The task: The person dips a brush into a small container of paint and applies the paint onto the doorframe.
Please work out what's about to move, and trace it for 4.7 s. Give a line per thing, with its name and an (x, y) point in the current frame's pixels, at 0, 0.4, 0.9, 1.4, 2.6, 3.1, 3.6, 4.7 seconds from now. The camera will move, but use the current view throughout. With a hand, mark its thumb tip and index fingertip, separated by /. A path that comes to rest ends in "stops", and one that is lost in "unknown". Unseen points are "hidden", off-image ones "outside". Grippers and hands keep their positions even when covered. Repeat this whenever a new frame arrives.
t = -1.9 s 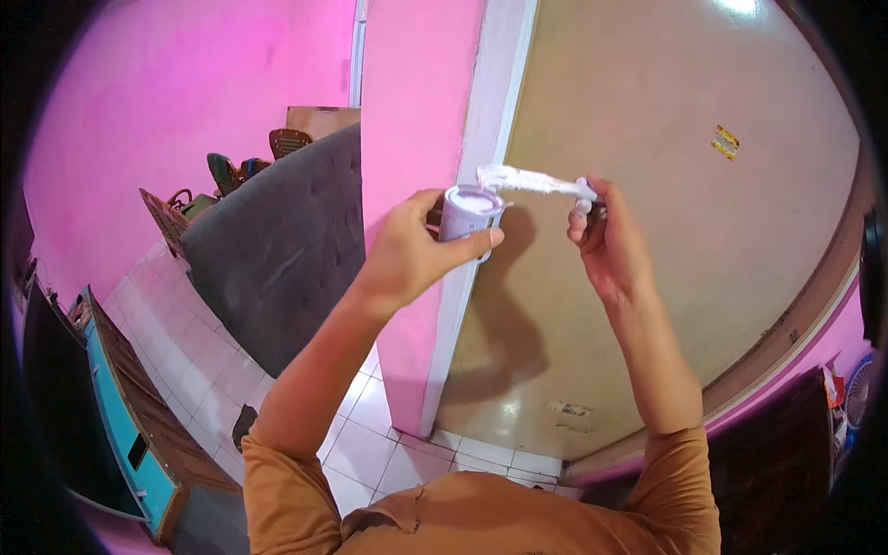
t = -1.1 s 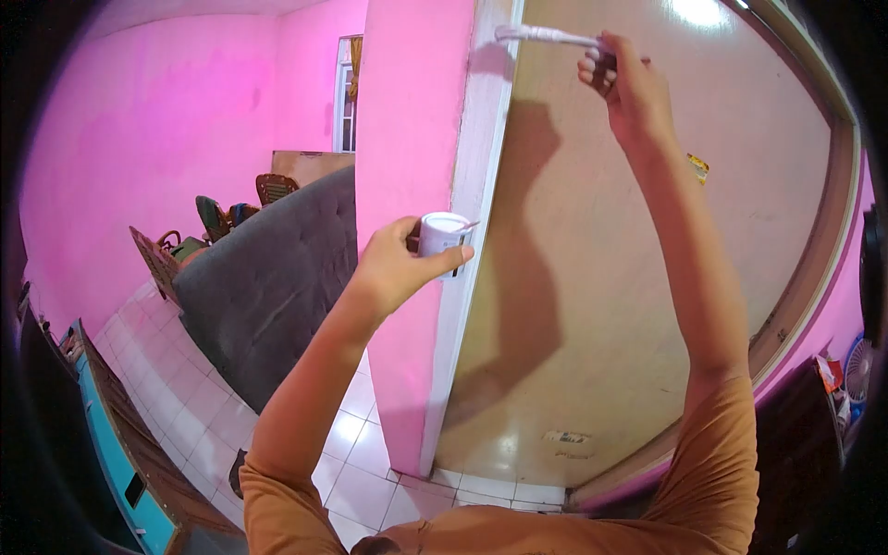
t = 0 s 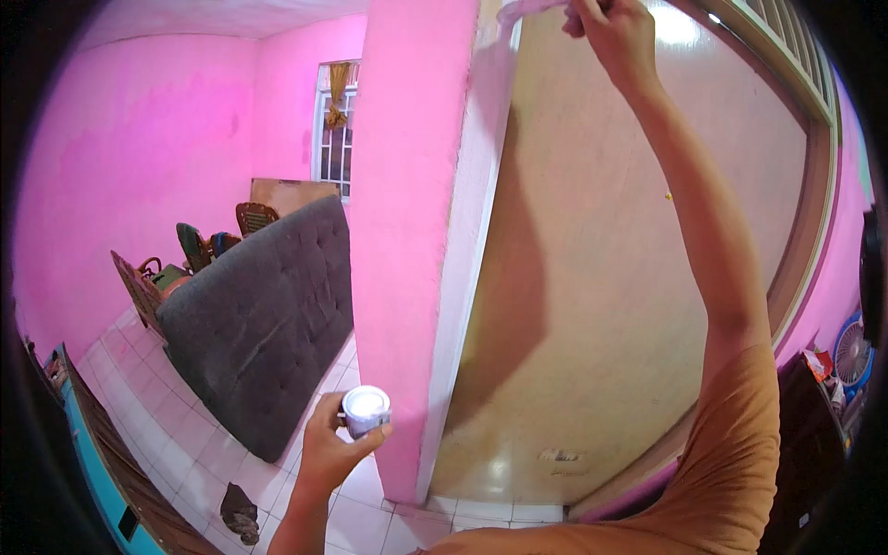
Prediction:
small paint can: (368, 412) (347, 443) (341, 459) (339, 464) (333, 471) stops
paintbrush: (541, 4) hidden hidden hidden hidden (502, 60) (503, 6) (492, 96)
left hand: (388, 429)/(365, 402) (371, 457)/(343, 431) (364, 473)/(337, 449) (362, 477)/(335, 456) (354, 485)/(327, 468) stops
right hand: outside outside outside outside outside (513, 15)/(526, 35) outside/(541, 3) (492, 69)/(509, 83)

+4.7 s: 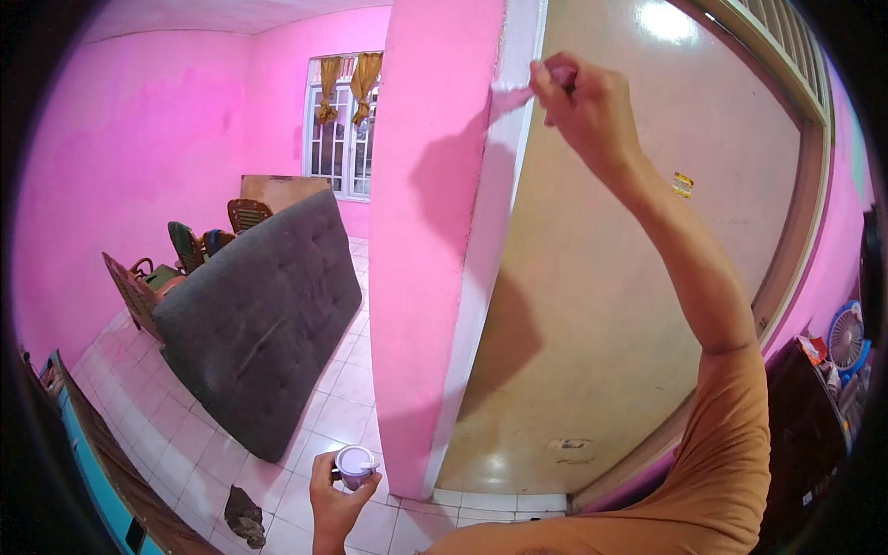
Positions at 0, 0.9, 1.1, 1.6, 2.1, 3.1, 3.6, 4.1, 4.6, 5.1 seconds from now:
small paint can: (355, 466) (358, 469) (360, 468) (366, 469) (371, 466) (379, 471) (380, 471) (386, 478) (390, 489) (455, 513)
paintbrush: (527, 93) (559, 144) (560, 69) (570, 30) (569, 64) (560, 147) (508, 288) (511, 227) (499, 320) (588, 414)
left hand: (377, 479)/(350, 461) (380, 481)/(353, 463) (381, 481)/(354, 462) (388, 481)/(358, 462) (390, 477)/(366, 460) (402, 484)/(373, 460) (403, 485)/(373, 462) (403, 494)/(377, 465) (406, 505)/(380, 475) (477, 518)/(446, 502)
right hand: (531, 68)/(543, 82) (567, 120)/(574, 133) (576, 43)/(577, 62) (584, 21)/(586, 35) outside/(591, 11) (565, 144)/(570, 140) (516, 289)/(522, 284) (519, 240)/(524, 236) (508, 328)/(511, 317) (615, 413)/(603, 407)

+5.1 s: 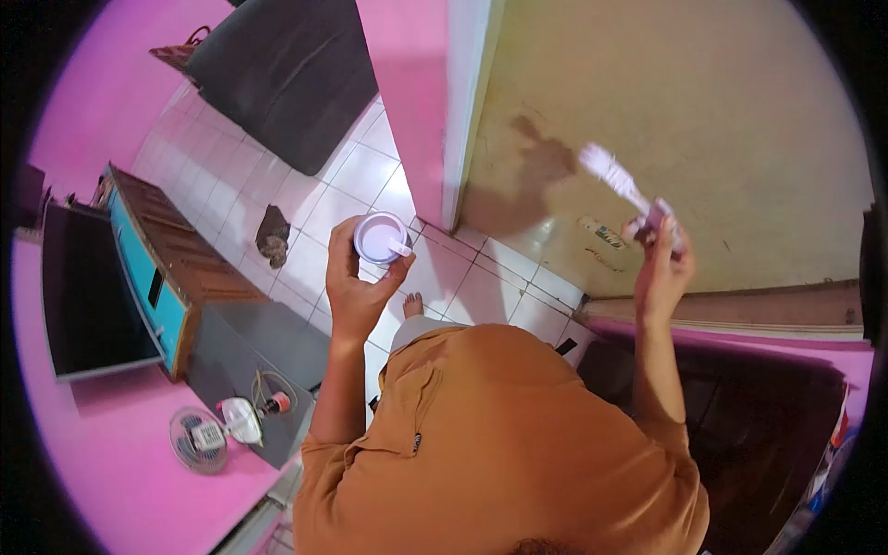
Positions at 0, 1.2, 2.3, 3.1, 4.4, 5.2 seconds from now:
small paint can: (380, 240) (573, 336) (611, 308) (492, 200) (457, 127) (460, 126)
paintbrush: (631, 194) (647, 304) (741, 280) (620, 139) (548, 91) (528, 61)
left hand: (408, 260)/(375, 220) (590, 347)/(568, 317) (618, 329)/(609, 290) (507, 237)/(485, 173) (480, 159)/(449, 105) (480, 158)/(447, 103)
right hand: (667, 219)/(656, 200) (659, 316)/(656, 308) (773, 285)/(758, 279) (670, 117)/(652, 124) (568, 73)/(570, 75) (540, 46)/(548, 49)

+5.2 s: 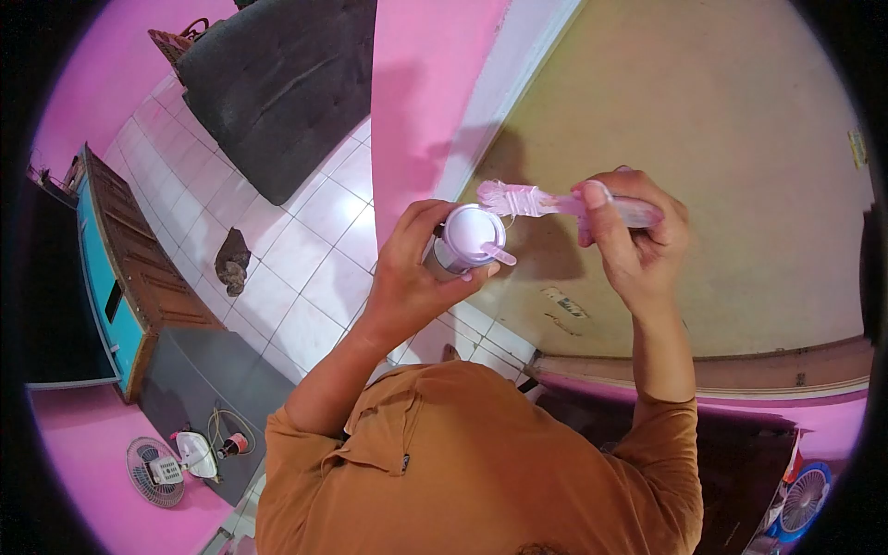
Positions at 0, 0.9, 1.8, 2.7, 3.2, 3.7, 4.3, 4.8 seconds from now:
small paint can: (470, 236) (474, 238) (483, 222) (489, 196) (481, 184) (458, 172) (410, 176) (356, 159)
paintbrush: (563, 204) (583, 220) (577, 181) (558, 169) (562, 161) (553, 127) hidden hidden
left hand: (484, 270)/(461, 209) (490, 269)/(463, 208) (500, 258)/(472, 197) (508, 238)/(483, 167) (500, 234)/(475, 152) (482, 214)/(458, 145) (440, 212)/(413, 160) (388, 187)/(352, 144)
right hand: (579, 192)/(584, 195) (613, 197)/(611, 207) (625, 146)/(615, 163) (615, 155)/(609, 169) (615, 168)/(603, 183) (622, 138)/(605, 149) unknown

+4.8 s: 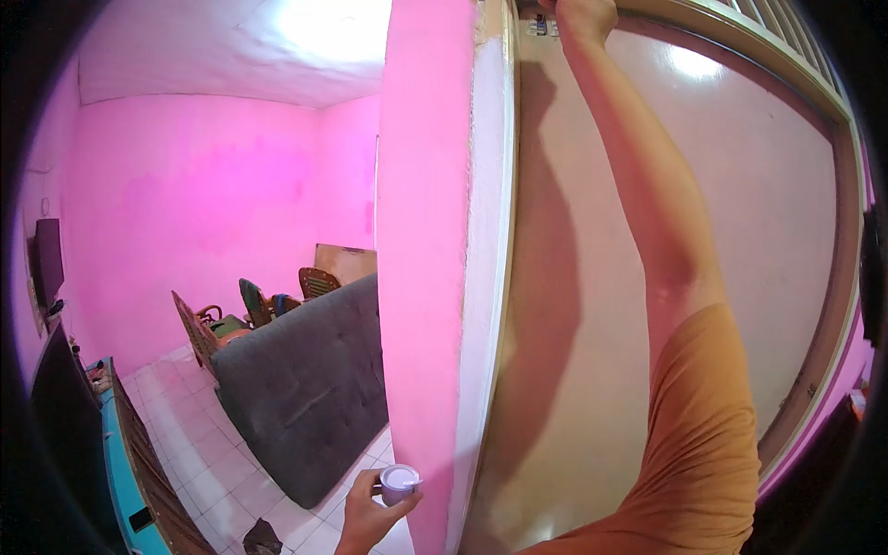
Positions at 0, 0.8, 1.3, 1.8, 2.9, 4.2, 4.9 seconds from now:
small paint can: (400, 484) (392, 481) (400, 481) (398, 486) (389, 494) (394, 503) (345, 473)
paintbrush: (544, 4) (536, 6) (545, 23) (545, 43) hidden (550, 76) hidden
left hand: (421, 496)/(394, 476) (410, 491)/(386, 469) (418, 489)/(394, 468) (418, 497)/(392, 473) (410, 504)/(385, 485) (414, 511)/(387, 493) (361, 483)/(338, 460)
right hand: outside outside outside/(565, 17) (562, 11)/(564, 35) outside (578, 43)/(577, 69) outside

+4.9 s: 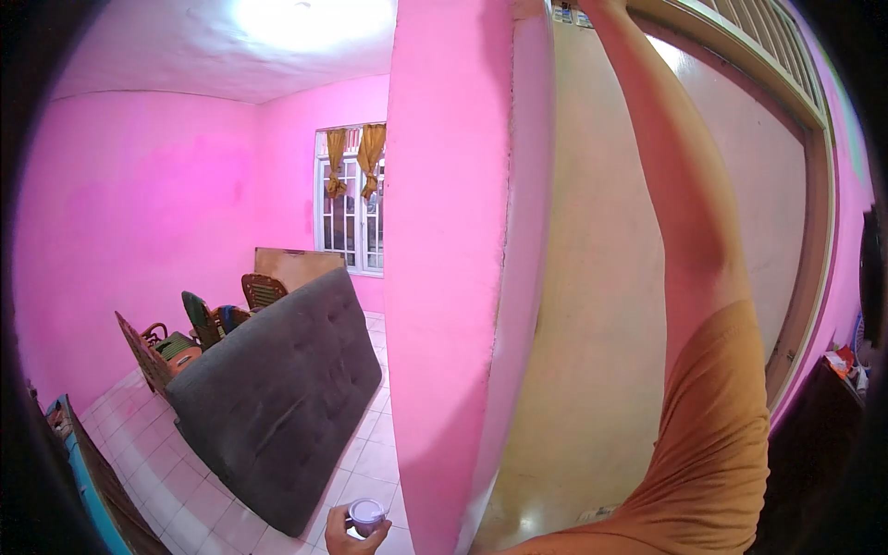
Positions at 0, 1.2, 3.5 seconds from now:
small paint can: (366, 518) (348, 511) (347, 496)
left hand: (388, 525)/(354, 505) (365, 519)/(339, 500) (365, 505)/(341, 485)

